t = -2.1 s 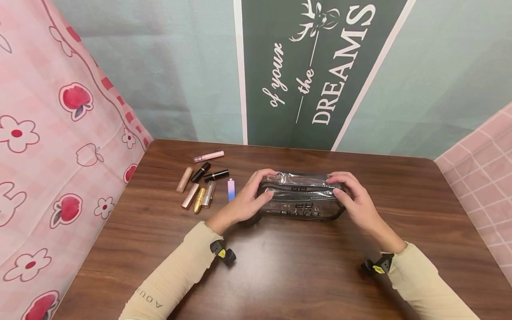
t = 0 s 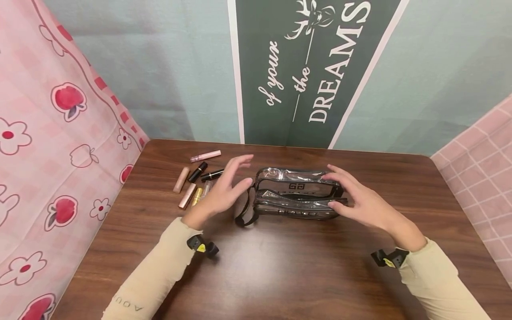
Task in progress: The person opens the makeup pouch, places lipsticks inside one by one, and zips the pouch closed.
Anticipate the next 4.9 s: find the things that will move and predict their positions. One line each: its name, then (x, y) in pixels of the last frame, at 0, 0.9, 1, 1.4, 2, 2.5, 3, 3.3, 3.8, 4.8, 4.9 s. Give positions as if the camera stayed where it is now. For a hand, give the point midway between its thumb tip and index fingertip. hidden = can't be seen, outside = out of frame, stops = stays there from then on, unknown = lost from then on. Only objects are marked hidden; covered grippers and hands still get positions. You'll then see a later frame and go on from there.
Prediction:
left hand: (257, 168) (196, 165) (192, 164) (173, 167) (172, 180) (176, 182) stops

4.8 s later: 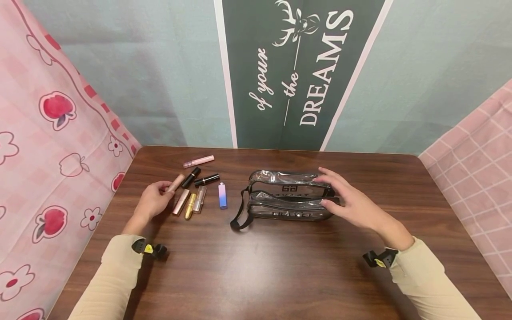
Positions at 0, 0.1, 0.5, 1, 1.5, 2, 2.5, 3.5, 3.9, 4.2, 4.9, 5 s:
beige lipstick tube: (174, 184) (174, 184) (172, 185) (166, 183) (170, 180) (177, 177) (189, 172) (223, 171) (240, 173) (253, 176) (285, 184) (288, 184)
left hand: (174, 189) (173, 189) (170, 187) (162, 185) (165, 182) (173, 178) (186, 174) (219, 173) (236, 174) (252, 176) (283, 182) (286, 182)

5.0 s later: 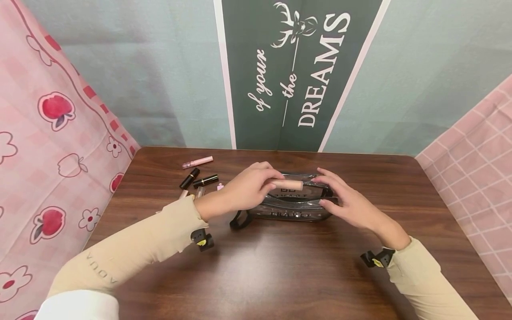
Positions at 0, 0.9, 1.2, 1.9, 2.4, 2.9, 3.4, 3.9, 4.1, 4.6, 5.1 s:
beige lipstick tube: (287, 184) (294, 187) (294, 187) hidden hidden hidden (292, 213) stops
left hand: (285, 182) (293, 186) (293, 186) (293, 187) (294, 187) (295, 185) (274, 174) (237, 166) (225, 164) (204, 163) (189, 167)

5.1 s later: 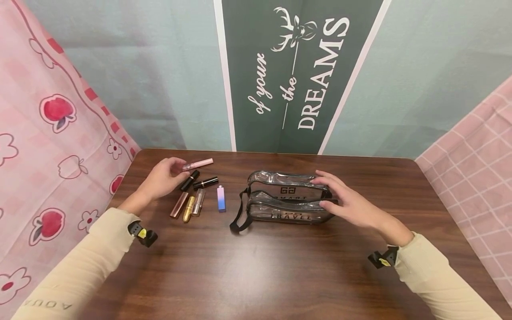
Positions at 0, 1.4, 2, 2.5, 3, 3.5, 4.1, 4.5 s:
black lipstick with gold band: (190, 180) (190, 179) (191, 180) (190, 179) (189, 179) (187, 178) (184, 169) (191, 168)
left hand: (189, 169) (193, 181) (191, 182) (190, 183) (190, 182) (185, 179) (182, 172) (190, 170)

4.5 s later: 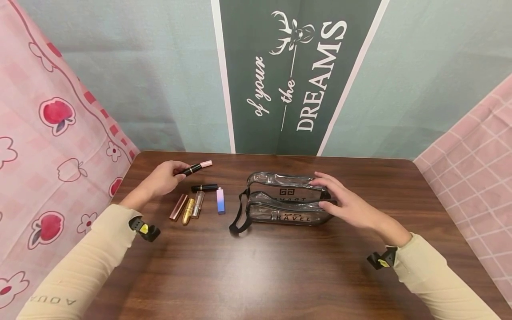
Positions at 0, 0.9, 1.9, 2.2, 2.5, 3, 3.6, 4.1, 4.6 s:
black lipstick with gold band: (190, 170) (208, 169) (239, 171) (249, 173) (260, 177) (282, 182) (292, 185) hidden hidden
left hand: (189, 172) (207, 172) (238, 174) (249, 177) (261, 178) (283, 183) (294, 185) stops

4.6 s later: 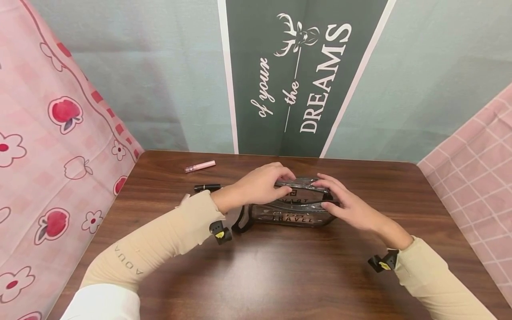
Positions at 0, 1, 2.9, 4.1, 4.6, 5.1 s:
left hand: (298, 186) (271, 182) (208, 162) (196, 170) stops

